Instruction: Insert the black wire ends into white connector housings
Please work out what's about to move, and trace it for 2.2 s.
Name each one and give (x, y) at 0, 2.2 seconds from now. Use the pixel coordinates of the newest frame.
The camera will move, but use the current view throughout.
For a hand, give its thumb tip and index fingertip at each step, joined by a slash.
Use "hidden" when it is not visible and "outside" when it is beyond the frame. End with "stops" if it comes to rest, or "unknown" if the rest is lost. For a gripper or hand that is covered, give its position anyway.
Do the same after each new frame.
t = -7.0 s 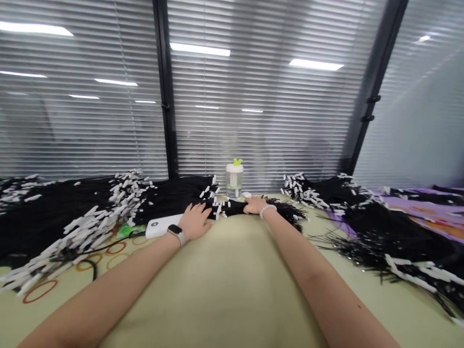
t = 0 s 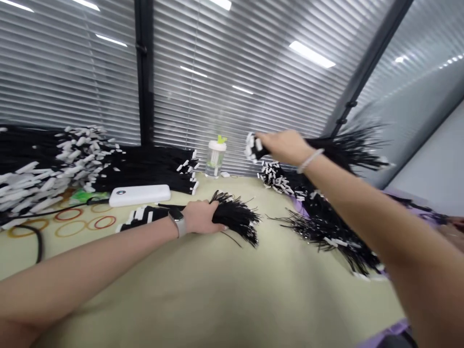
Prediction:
black wire bundle with loose ends: (315, 149) (240, 186)
thick black wire bundle with loose ends: (188, 216) (212, 216)
left hand: (228, 229)/(219, 209) outside/(15, 157)
right hand: (264, 151)/(259, 138) (209, 216)/(208, 205)

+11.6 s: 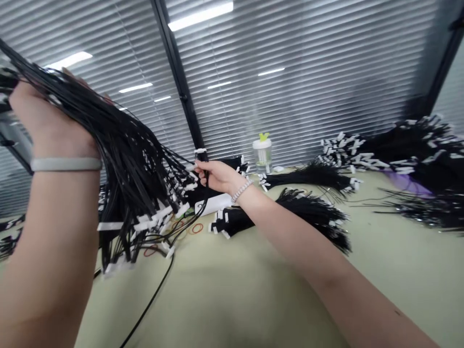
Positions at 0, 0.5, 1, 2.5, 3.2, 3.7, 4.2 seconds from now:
large black cable bundle with connectors at both ends: (109, 140) (178, 176) (197, 189) (201, 183) (209, 189) (196, 178) (190, 187)
left hand: (23, 79)/(61, 85) (170, 132)/(173, 129) (187, 143)/(194, 139) (187, 142)/(188, 133) unknown
right hand: (201, 152)/(199, 161) (190, 128)/(189, 132) (199, 131)/(196, 140) (199, 137)/(206, 121) (215, 116)/(223, 107) (237, 109)/(244, 111) (170, 160)/(185, 130)

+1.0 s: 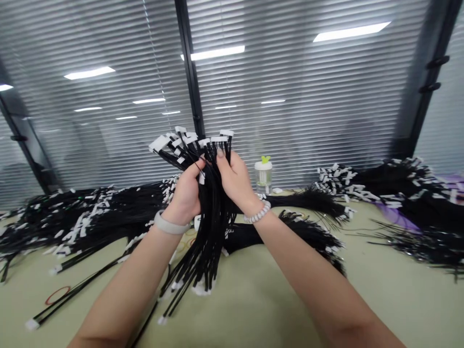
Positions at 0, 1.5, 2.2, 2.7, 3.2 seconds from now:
large black cable bundle with connectors at both ends: (209, 203) (214, 198) (220, 204) (211, 193) (206, 201)
right hand: (219, 153)/(213, 159) (218, 158)/(224, 145) (234, 143)/(240, 136) (251, 139)/(256, 140) (193, 175)/(207, 151)

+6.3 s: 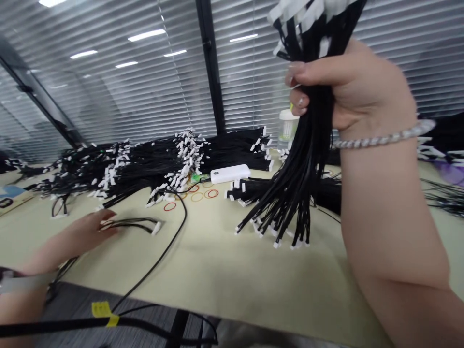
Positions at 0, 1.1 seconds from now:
large black cable bundle with connectors at both ends: (313, 130) (288, 118)
single black cable with white connectors: (102, 229) (271, 128)
left hand: (121, 231)/(121, 217) (281, 67)/(275, 87)
right hand: (304, 80)/(314, 101) (294, 38)/(307, 30)

